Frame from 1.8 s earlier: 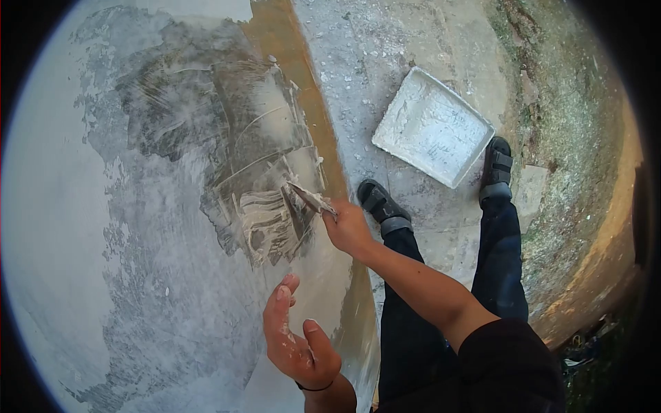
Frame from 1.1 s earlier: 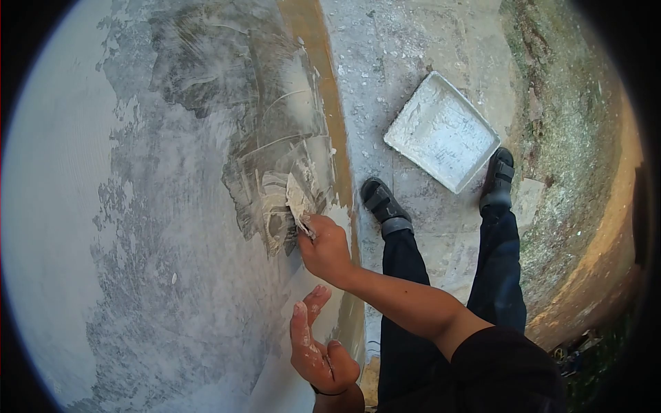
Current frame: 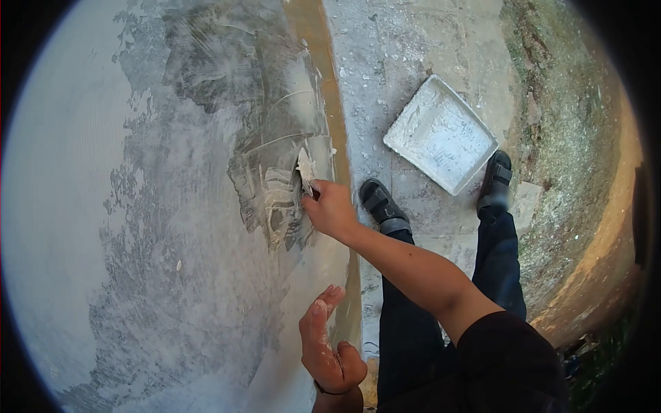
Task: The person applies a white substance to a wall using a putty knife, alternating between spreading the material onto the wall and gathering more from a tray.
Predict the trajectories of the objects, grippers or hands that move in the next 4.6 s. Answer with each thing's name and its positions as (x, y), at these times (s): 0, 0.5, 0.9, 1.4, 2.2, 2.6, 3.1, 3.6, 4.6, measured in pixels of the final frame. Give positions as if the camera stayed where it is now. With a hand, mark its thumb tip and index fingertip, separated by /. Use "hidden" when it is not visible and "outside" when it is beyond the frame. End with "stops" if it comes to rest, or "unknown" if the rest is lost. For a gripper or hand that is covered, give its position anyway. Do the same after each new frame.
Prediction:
red putty knife coated in white plaster: (306, 171) (306, 228) (312, 192) (295, 184) (350, 160) (327, 159) (304, 189) (359, 150) (329, 178)
left hand: (342, 345)/(313, 296) (344, 364)/(314, 321) (349, 344)/(335, 294) (320, 341)/(277, 281) (340, 299)/(308, 236) (342, 305)/(305, 242) (343, 256)/(289, 197) (356, 208)/(332, 170) (365, 234)/(322, 192)
right hand: (308, 200)/(312, 198) (316, 246)/(314, 245) (326, 186)/(320, 186) (292, 214)/(300, 217) (361, 158)/(360, 158) (329, 166)/(331, 170) (322, 187)/(316, 183) (364, 152)/(363, 150) (343, 173)/(336, 173)

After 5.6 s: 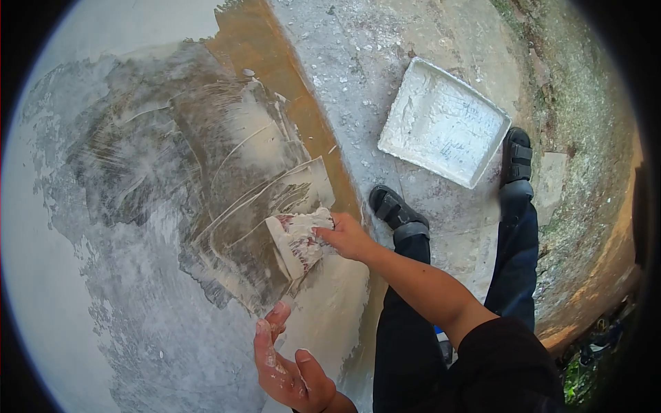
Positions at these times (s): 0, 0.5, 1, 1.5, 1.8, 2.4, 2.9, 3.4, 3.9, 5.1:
red putty knife coated in white plaster: (299, 240) (306, 192) (256, 281) (344, 203) (296, 242) (293, 248) (350, 167) (241, 222) (292, 190) (277, 236)
left hand: (301, 351)/(250, 316) (299, 349)/(259, 313) (266, 397)/(213, 370) (290, 357)/(249, 330) (289, 380)/(242, 356) outside/(243, 404) (353, 341)/(301, 323) outside (304, 376)/(250, 339) outside/(248, 407)
right hand: (313, 230)/(305, 228) (306, 206)/(313, 207) (274, 283)/(270, 275) (348, 200)/(348, 198) (296, 264)/(304, 266) (306, 239)/(299, 237) (353, 163)/(355, 163) (245, 251)/(253, 244) (301, 178)/(295, 176) (290, 224)/(286, 224)

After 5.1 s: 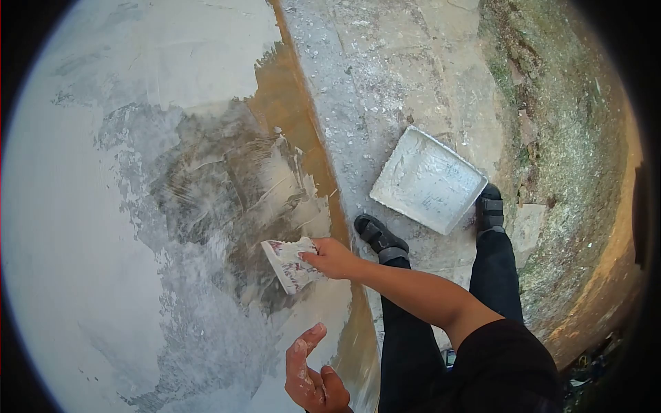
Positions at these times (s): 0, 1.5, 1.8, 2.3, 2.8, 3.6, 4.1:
red putty knife coated in white plaster: (291, 262) (297, 157) (241, 163) (201, 225) (308, 157) (164, 204) (236, 194)
left hand: (326, 376)/(290, 337) (259, 345)/(216, 308) (217, 324)/(195, 291) (206, 352)/(204, 325) (316, 269)/(289, 226) (247, 368)/(189, 326) (257, 347)/(219, 301)
right hand: (301, 256)/(298, 255) (291, 172)/(299, 175) (232, 185)/(242, 183) (212, 217)/(211, 219) (318, 148)/(316, 152) (162, 229)/(178, 232) (250, 179)/(244, 183)

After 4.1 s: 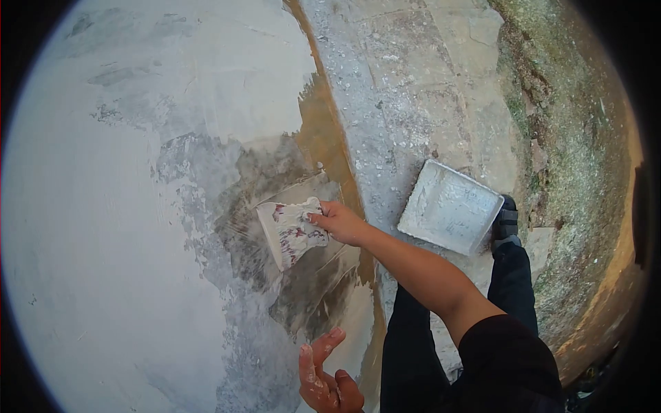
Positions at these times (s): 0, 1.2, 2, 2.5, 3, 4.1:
red putty knife coated in white plaster: (291, 230) (265, 183) (311, 171) (217, 227) (268, 184) (480, 250)
left hand: (337, 370)/(314, 336) (331, 368)/(309, 326) (325, 361)/(290, 315) (296, 395)/(229, 355) (275, 397)/(214, 359) (457, 351)/(451, 331)
right hand: (306, 217)/(298, 220) (280, 170)/(275, 178) (311, 168)/(320, 171) (215, 223)/(235, 229) (257, 170)/(271, 173) (489, 256)/(488, 250)

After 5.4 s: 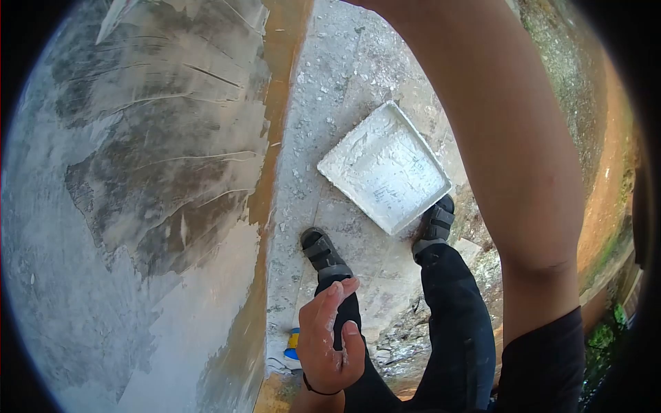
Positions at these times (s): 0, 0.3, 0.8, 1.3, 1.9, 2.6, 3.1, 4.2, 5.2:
red putty knife coated in white plaster: (116, 14) (418, 155) (406, 166) (381, 154) (364, 161) (387, 177) (402, 198) (332, 345) (307, 327)
white rectangular plaster tray: (384, 167) (384, 167) (384, 167) (384, 167) (384, 167) (384, 167) (384, 171) (350, 321) (335, 298)
left hand: (355, 323)/(335, 283) (384, 241)/(372, 211) (393, 241)/(392, 215) (378, 243)/(373, 220) (371, 243)/(366, 218) (373, 233)/(364, 229) (384, 221)/(381, 220) (331, 360)/(334, 352) (321, 334)/(326, 328)
right hand: outside (430, 154)/(426, 161) (415, 165)/(417, 173) (393, 153)/(393, 161) (371, 163)/(370, 170) (400, 181)/(398, 184) (420, 199)/(415, 198) (350, 353)/(345, 346) (321, 335)/(317, 328)

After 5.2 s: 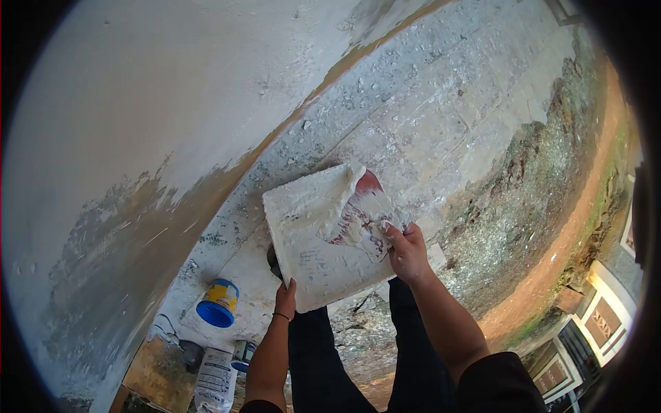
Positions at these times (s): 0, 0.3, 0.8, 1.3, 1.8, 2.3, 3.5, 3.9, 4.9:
red putty knife coated in white plaster: (359, 213) (362, 230) (290, 276) (298, 281) (318, 297) (306, 322) (150, 273) (199, 210) (213, 287)
white rectangular plaster tray: (328, 235) (304, 253) (293, 250) (292, 246) (289, 247) (299, 266) stops
left hand: (292, 279)/(296, 276) (277, 296)/(279, 291) (262, 287)/(262, 284) (272, 281)/(269, 274) (270, 280)/(260, 273) (263, 365)/(255, 344) outside/(137, 384) (177, 382)/(161, 341) (218, 397)/(205, 363)
right hand: (385, 228)/(375, 219) (387, 237)/(375, 230) (309, 286)/(303, 275) (314, 292)/(311, 282) (330, 309)/(326, 300) (319, 341)/(321, 329) (149, 291)/(155, 283) (214, 214)/(212, 205) (232, 295)/(227, 289)

